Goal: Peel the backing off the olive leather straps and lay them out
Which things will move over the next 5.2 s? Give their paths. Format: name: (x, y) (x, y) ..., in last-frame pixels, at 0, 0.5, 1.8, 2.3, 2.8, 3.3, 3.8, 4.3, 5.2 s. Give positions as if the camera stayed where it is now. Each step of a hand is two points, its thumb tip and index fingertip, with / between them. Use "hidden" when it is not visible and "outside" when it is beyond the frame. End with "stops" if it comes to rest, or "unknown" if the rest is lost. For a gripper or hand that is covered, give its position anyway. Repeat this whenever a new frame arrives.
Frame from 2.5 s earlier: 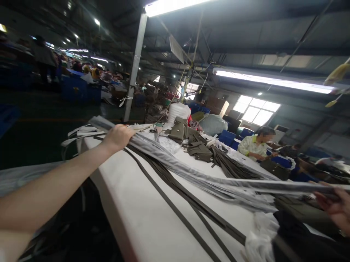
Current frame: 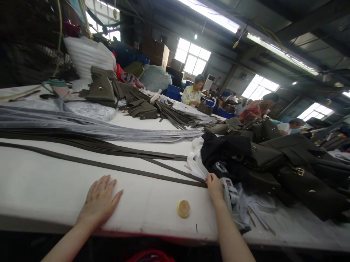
translucent white strap sleeves: (197, 164) (197, 163) (65, 204) outside (113, 245) outside (126, 241) (115, 254) (127, 212)
left hand: (119, 192)/(113, 181) (119, 192)/(114, 182) (61, 178)/(91, 173) unknown

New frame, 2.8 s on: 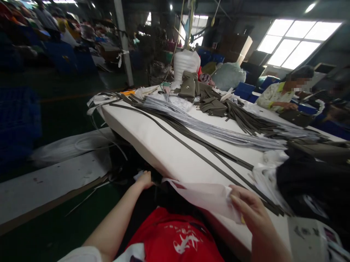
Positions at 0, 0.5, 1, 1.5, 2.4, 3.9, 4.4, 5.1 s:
pair of olive leather straps: (183, 143) (183, 143) (183, 143) (183, 143) (183, 143) (183, 143) (183, 143) (178, 136)
translucent white strap sleeves: (189, 192) (203, 205) (202, 194) (195, 197) (204, 177) (203, 191) (207, 198) (201, 196)
left hand: (157, 176)/(155, 174) (204, 222)/(209, 193) (205, 183)/(203, 191) (194, 168)/(199, 164) (206, 182)/(204, 185) (208, 198)/(204, 200) (210, 204)/(208, 209) (207, 202)/(203, 204)
right hand: (233, 197)/(243, 215) (203, 202)/(214, 210) (214, 198)/(220, 200) (213, 203)/(218, 206) (215, 184)/(216, 186) (210, 184)/(206, 177) (206, 185)/(211, 193) (257, 200)/(252, 194)

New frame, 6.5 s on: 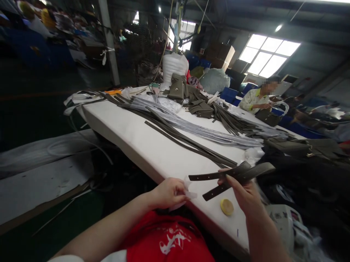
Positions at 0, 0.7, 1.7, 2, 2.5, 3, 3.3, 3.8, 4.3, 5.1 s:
pair of olive leather straps: (230, 166) (228, 166) (224, 167) (225, 169) (224, 167) (221, 165) (221, 165) (226, 170) (224, 171) (234, 172)
translucent white strap sleeves: (186, 193) (188, 201) (181, 202) (179, 204) (182, 206) (193, 180) (194, 182) (192, 197) (197, 191) (188, 189)
left hand: (189, 199)/(189, 202) (194, 202)/(193, 205) (193, 197)/(188, 199) (194, 203)/(189, 203) (198, 186)/(192, 199) (192, 177)/(192, 189) (191, 181)/(194, 185) (197, 187)/(197, 186) (196, 184)/(195, 196) (187, 183)/(184, 195)
right hand: (228, 176)/(220, 173) (204, 186)/(199, 188) (239, 174)/(222, 175) (216, 174)/(204, 181) (203, 178)/(194, 181) (202, 176)/(199, 177) (208, 174)/(210, 181) (209, 177)/(208, 183) (206, 174)/(196, 180) (250, 158)/(243, 168)

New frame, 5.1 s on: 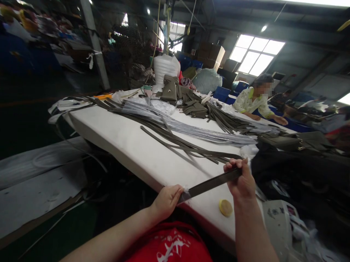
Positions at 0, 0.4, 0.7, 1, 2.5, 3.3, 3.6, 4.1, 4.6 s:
pair of olive leather straps: (230, 173) (212, 174) (209, 178) (201, 177) (211, 166) (217, 169) (219, 160) (235, 150) (249, 155)
translucent white strap sleeves: (185, 194) (187, 192) (188, 191) hidden hidden (205, 177) (208, 166) (203, 183) (211, 184)
left hand: (183, 188)/(180, 201) (191, 180)/(192, 191) (187, 183)/(187, 197) (187, 180)/(186, 191) (199, 167)/(199, 180) (202, 170)/(202, 183) (208, 159)/(209, 170) (237, 138)/(233, 155) (247, 144)/(241, 160)
right hand: (244, 158)/(239, 168) (196, 174)/(187, 175) (223, 158)/(215, 167) (191, 175)/(181, 175) (208, 155)/(198, 153) (242, 138)/(233, 148) (238, 140)/(224, 152) (307, 80)/(270, 107) (335, 79)/(297, 107)

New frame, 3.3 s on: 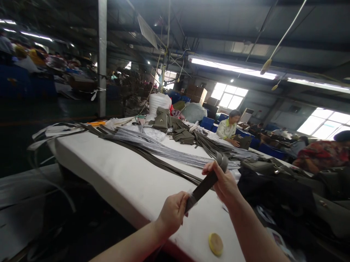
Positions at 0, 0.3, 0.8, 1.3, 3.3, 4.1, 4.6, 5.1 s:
pair of olive leather straps: (200, 191) (200, 183) (208, 172) (218, 176) (204, 191) (188, 157) hidden hidden
translucent white strap sleeves: (190, 202) (192, 189) (186, 203) (193, 205) (204, 191) (188, 157) hidden hidden
left hand: (188, 194)/(188, 209) (192, 182)/(193, 194) (209, 163)/(209, 177) (217, 167)/(216, 182) (205, 221)/(203, 208) (112, 114)/(114, 108) (157, 184)/(156, 175) (163, 194)/(159, 185)
right hand: (214, 163)/(210, 171) (211, 164)/(203, 175) (237, 128)/(226, 141) (246, 130)/(239, 142) (261, 132)/(243, 134) unknown

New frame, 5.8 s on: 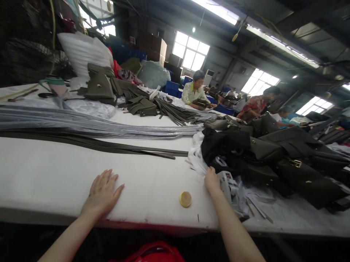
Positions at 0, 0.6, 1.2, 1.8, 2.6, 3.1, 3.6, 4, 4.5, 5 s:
translucent white strap sleeves: (199, 159) (199, 157) (198, 158) (199, 158) (140, 196) outside outside (123, 261) (144, 224) (143, 246)
left hand: (121, 185)/(115, 177) (121, 185)/(116, 177) (120, 186)/(115, 177) (120, 185)/(116, 177) (151, 168)/(158, 163) unknown
right hand: (210, 174)/(207, 170) (210, 171)/(209, 168) (205, 172)/(208, 176) (201, 171)/(208, 178) unknown

